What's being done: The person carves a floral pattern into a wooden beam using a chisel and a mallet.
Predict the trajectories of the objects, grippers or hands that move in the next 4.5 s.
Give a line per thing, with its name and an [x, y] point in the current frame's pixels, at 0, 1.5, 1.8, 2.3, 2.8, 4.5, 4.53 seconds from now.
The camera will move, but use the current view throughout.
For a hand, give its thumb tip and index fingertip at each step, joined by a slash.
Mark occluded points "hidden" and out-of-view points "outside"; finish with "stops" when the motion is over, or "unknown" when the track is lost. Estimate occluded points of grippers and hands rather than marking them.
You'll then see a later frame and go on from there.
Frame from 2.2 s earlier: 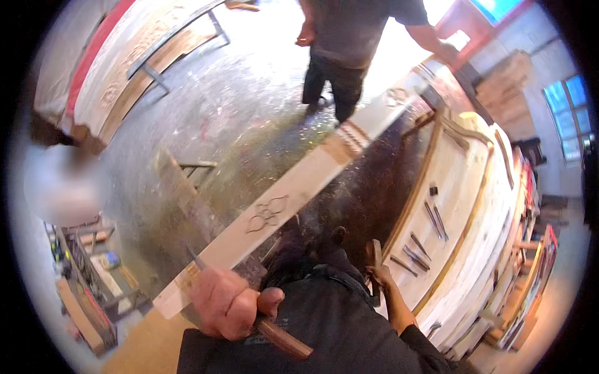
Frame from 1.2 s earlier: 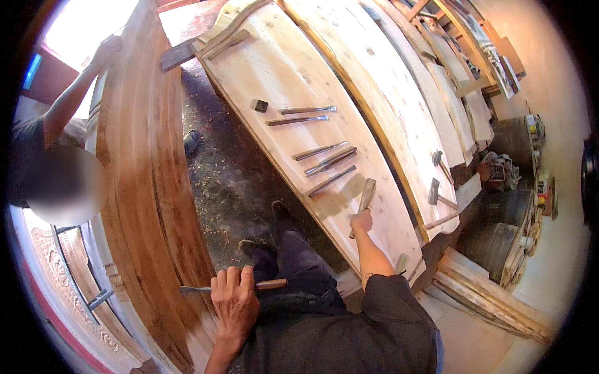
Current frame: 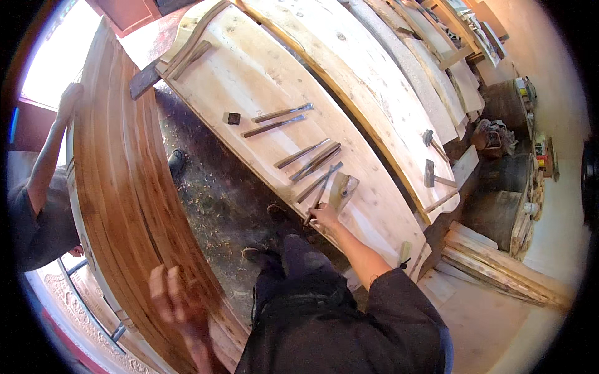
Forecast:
narrow chisel with reddish handle: [319, 196] [335, 197] stops
wide gouge with dark handle: [283, 113] [283, 113] [283, 113] [283, 113] [283, 113] [289, 136] [284, 136]
left hand: [188, 281]/[170, 269] [131, 299]/[118, 300] [132, 295]/[119, 296] [132, 301]/[119, 302] [137, 290]/[127, 299] [144, 302]/[127, 303] [144, 301]/[127, 302]
right hand: [308, 210]/[310, 213] [312, 172]/[314, 177] [313, 179]/[315, 184] [310, 170]/[311, 173] [284, 141]/[286, 133] [284, 145]/[283, 141] [279, 139]/[277, 133]

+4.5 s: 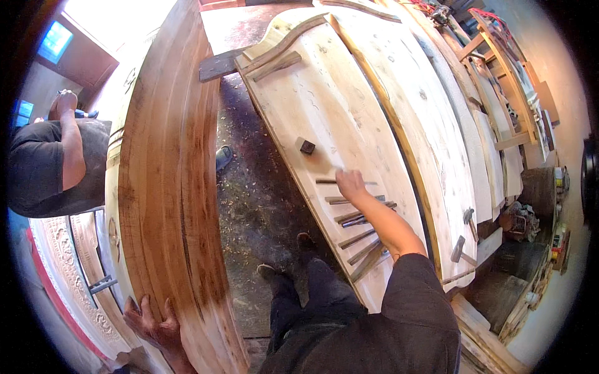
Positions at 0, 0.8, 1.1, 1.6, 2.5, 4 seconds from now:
wide gouge with dark handle: [348, 182] [347, 189] [360, 186] [352, 189] outside [204, 350]
small dark block: [306, 147] [327, 189] stops
left hand: [162, 302]/[142, 299] [166, 300]/[144, 296] [166, 299]/[145, 295] [166, 299]/[145, 295] outside [201, 366]/[186, 354]
right hand: [340, 182]/[340, 176] [336, 184]/[342, 182] [357, 175]/[354, 175] [346, 180]/[344, 181] outside [221, 356]/[202, 352]

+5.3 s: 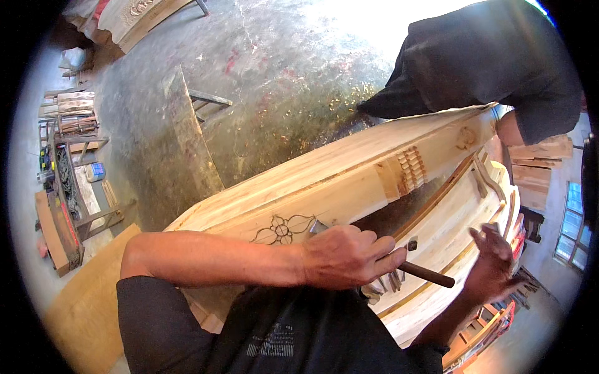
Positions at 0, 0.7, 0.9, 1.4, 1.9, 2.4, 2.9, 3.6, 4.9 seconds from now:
wide gouge with dark handle: [384, 258] [380, 262] [379, 267] [376, 261] [386, 261] [382, 262] [375, 270] [371, 268] [361, 286]
left hand: [379, 267]/[399, 249] [371, 272]/[397, 255] [371, 276]/[398, 260] [374, 272]/[399, 256] [378, 269]/[401, 253] [374, 272]/[395, 255] [372, 277]/[396, 265] [369, 284]/[388, 269] [364, 293]/[384, 282]
right hand: [523, 283]/[494, 232] [461, 295]/[436, 255] [402, 296]/[412, 275] [409, 287]/[412, 273] [502, 306]/[481, 252] [505, 317]/[484, 257] [443, 306]/[439, 274] [395, 301]/[399, 282] [412, 304]/[425, 288]

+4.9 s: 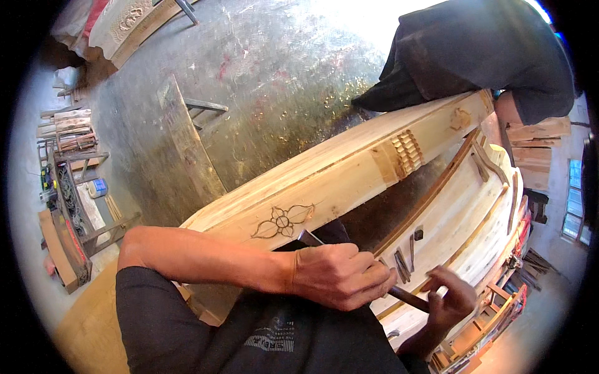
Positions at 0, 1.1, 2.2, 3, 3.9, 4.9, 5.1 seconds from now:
wide gouge with dark handle: [367, 275] [364, 264] [363, 269] [364, 269] [393, 229] [402, 228] [387, 251]
left hand: [370, 281]/[389, 268] [362, 284]/[379, 268] [368, 283]/[373, 269] [362, 281]/[365, 270] [307, 225]/[299, 190] [329, 298]/[333, 287] [327, 301]/[338, 289]
right hand: [421, 290]/[433, 272] [392, 296]/[390, 278] [439, 311]/[422, 274] [426, 314]/[416, 277] [405, 266]/[408, 256] [418, 270]/[416, 254] [411, 284]/[411, 265]

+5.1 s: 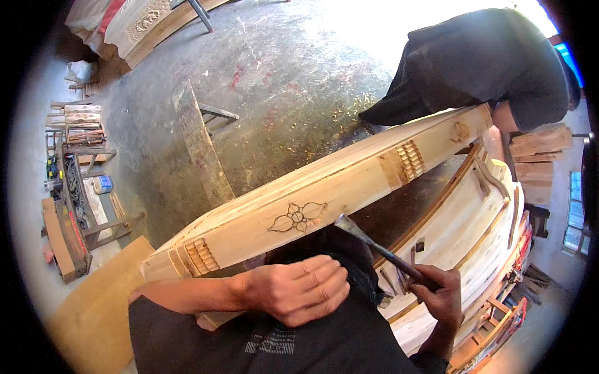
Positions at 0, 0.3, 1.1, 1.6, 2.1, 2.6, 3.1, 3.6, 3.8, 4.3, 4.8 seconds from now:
wide gouge with dark handle: [388, 255] [377, 253] [376, 246] [377, 238] [380, 230] [380, 225] [383, 222] [383, 224] [382, 223] [382, 220] [382, 233]
left hand: [332, 295]/[343, 284] [376, 288]/[400, 271] [384, 257]/[400, 233] [385, 248]/[403, 221] [387, 243]/[405, 214] [386, 239]/[404, 209] [384, 238]/[404, 208] [381, 236]/[402, 205] [381, 235]/[401, 203] [380, 234]/[399, 202] [381, 246]/[406, 218]
right hand: [411, 287]/[411, 269] [414, 271]/[411, 253] [416, 259]/[407, 239] [421, 250]/[409, 228] [423, 237]/[415, 217] [421, 230]/[413, 210] [516, 184]/[461, 171] [514, 180]/[466, 161] [515, 176]/[469, 155] [506, 182]/[454, 161] [425, 245]/[430, 221]

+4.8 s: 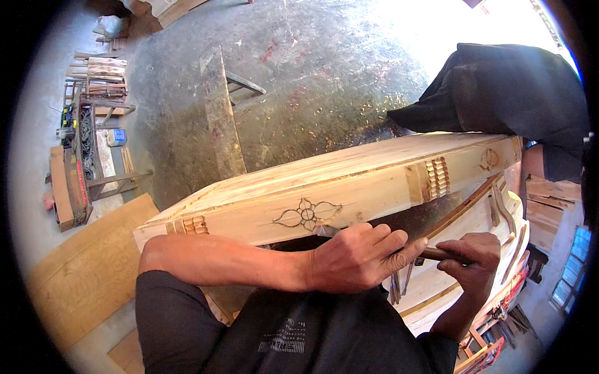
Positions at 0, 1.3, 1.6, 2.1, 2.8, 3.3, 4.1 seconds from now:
wide gouge with dark handle: [393, 246] [378, 261] [378, 259] [380, 256] [380, 256] [387, 259] [378, 274]
left hand: [389, 260]/[422, 238] [378, 285]/[406, 271] [377, 275]/[404, 258] [382, 271]/[409, 252] [382, 268]/[411, 247] [383, 271]/[410, 251] [379, 282]/[405, 270]
right hand: [432, 268]/[443, 244] [412, 287]/[416, 268] [411, 286]/[416, 267] [420, 277]/[422, 260] [424, 282]/[428, 259] [525, 298]/[499, 246] [417, 307]/[429, 278]

